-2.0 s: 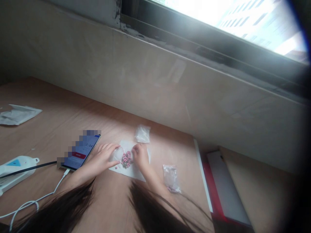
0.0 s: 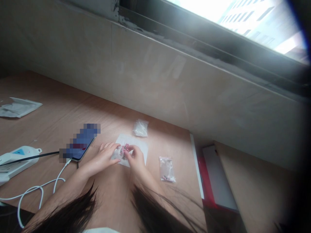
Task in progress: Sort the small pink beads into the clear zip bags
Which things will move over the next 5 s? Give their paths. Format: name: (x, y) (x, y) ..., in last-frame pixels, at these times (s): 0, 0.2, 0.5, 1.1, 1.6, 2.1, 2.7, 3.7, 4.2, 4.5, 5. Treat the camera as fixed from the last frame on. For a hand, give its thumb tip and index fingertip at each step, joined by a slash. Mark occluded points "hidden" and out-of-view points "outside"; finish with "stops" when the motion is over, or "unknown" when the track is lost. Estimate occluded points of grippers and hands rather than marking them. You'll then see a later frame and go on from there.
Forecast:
clear zip bag: (117, 153) (115, 154) (115, 153) (115, 153) (117, 153) (120, 157) (122, 158) (129, 162) (141, 167) (171, 172) (167, 171)
left hand: (120, 159)/(122, 148) (119, 159)/(121, 147) (119, 158)/(121, 147) (118, 158)/(120, 146) (121, 157)/(122, 147) (121, 152)/(122, 143) (119, 147)/(120, 148) (127, 155)/(126, 157) (122, 150)/(120, 153) (114, 154)/(113, 157) (112, 156)/(112, 158)
right hand: (128, 152)/(128, 150) (131, 152)/(129, 151) (129, 151)/(128, 151) (130, 149)/(128, 149) (127, 149)/(126, 150) (129, 152)/(126, 154) (131, 150)/(132, 150) (131, 155)/(130, 157) (146, 164)/(145, 164) (175, 171)/(174, 171) (173, 169)/(171, 168)

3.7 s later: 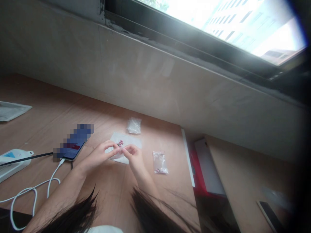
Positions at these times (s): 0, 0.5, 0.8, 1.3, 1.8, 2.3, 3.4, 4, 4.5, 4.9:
clear zip bag: (121, 154) (133, 159) (161, 162) (159, 163) (157, 162) (157, 163) (162, 163) stops
clear zip bag: hidden hidden hidden hidden hidden hidden hidden (133, 125) (121, 145) (118, 154)
left hand: (119, 148)/(119, 151) (114, 145)/(114, 148) (108, 150)/(107, 154) (107, 152)/(106, 155) (107, 152)/(106, 155) (107, 152)/(106, 155) (107, 152)/(107, 155) (107, 152)/(107, 156) (113, 147)/(115, 145) (117, 152)/(117, 155)
right hand: (124, 149)/(123, 151) (138, 156)/(138, 157) (167, 162)/(166, 162) (165, 161)/(164, 160) (163, 162)/(165, 160) (163, 162)/(163, 162) (142, 138)/(143, 131) (138, 129)/(135, 129) (134, 142)/(131, 142) (120, 152)/(121, 153)

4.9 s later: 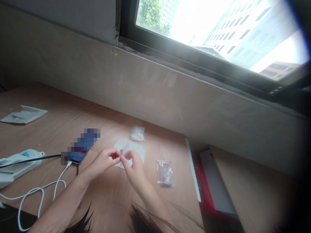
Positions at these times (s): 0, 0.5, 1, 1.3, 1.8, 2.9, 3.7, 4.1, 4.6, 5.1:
clear zip bag: (123, 159) (122, 155) (120, 153) (115, 152) (107, 152) (114, 149) stops
left hand: (123, 157)/(122, 160) (117, 151)/(116, 155) (116, 153)/(125, 147) (116, 158)/(120, 144) (110, 157)/(112, 148) (116, 153)/(116, 145) stops
right hand: (125, 157)/(125, 159) (127, 153)/(127, 158) (126, 152)/(126, 156) (125, 150)/(123, 153) (116, 162)/(114, 163) (127, 147)/(126, 147) (128, 147)/(128, 149) (124, 146)/(124, 146) (126, 148)/(127, 151) (129, 151)/(128, 152)

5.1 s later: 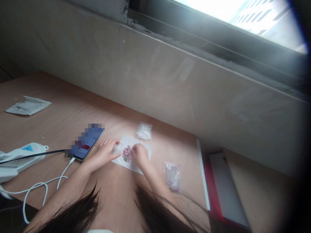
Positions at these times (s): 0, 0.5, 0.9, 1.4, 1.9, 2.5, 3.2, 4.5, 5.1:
clear zip bag: (118, 148) (119, 149) (118, 151) (118, 152) (121, 157) (124, 158) (124, 157) (126, 161) (126, 163)
left hand: (121, 153)/(120, 145) (122, 153)/(121, 145) (122, 155)/(122, 146) (122, 156)/(122, 147) (122, 151)/(123, 145) (121, 147)/(122, 148) (121, 147)/(121, 152) (126, 154)/(127, 158) (128, 156)/(129, 159)
right hand: (134, 150)/(133, 151) (131, 148)/(130, 149) (131, 155)/(132, 154) (129, 152)/(128, 152) (130, 152)/(128, 154) (135, 151)/(134, 153) (133, 149)/(133, 152) (132, 154)/(132, 157) (129, 154)/(130, 157)

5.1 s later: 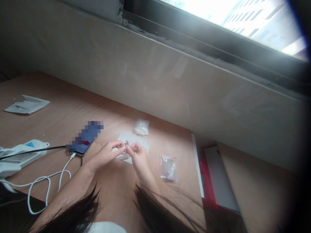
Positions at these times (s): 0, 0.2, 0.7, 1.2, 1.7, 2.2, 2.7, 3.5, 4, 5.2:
clear zip bag: (124, 153) (125, 152) (130, 161) (168, 167) stops
clear zip bag: hidden hidden hidden hidden hidden (142, 127) (142, 129) (132, 146) (126, 157) (121, 153)
left hand: (126, 148)/(128, 151) (125, 147)/(126, 151) (123, 143)/(124, 145) (115, 153)/(115, 154) (114, 152)/(114, 154) (114, 152)/(114, 155) (113, 153)/(114, 155) (121, 149)/(124, 147) (125, 158)/(123, 160) (120, 159)/(126, 147)
right hand: (128, 147)/(128, 150) (131, 145)/(131, 150) (137, 156)/(135, 158) (175, 167)/(175, 166) (149, 142)/(149, 133) (147, 135)/(143, 135) (149, 136)/(146, 134) (144, 144)/(141, 145) (127, 156)/(128, 159) (129, 153)/(127, 156)

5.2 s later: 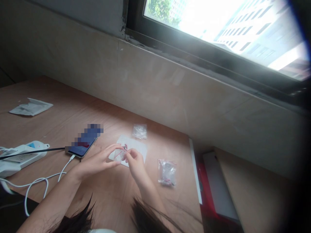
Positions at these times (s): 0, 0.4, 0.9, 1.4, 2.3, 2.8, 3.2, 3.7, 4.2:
clear zip bag: (120, 155) (113, 149) (117, 147) (116, 147) (117, 148) (117, 148) (118, 147) (116, 148) (121, 147)
left hand: (118, 161)/(125, 149) (118, 155)/(118, 143) (119, 151)/(119, 142) (120, 151)/(120, 143) (121, 151)/(120, 143) (121, 151)/(120, 144) (120, 151)/(119, 142) (121, 149)/(120, 142) (110, 142)/(115, 141)
right hand: (127, 155)/(126, 158) (127, 145)/(127, 146) (128, 143)/(127, 144) (129, 146)/(128, 147) (130, 147)/(129, 148) (126, 146)/(125, 146) (125, 146)/(127, 148) (121, 144)/(119, 144) (126, 147)/(123, 143)

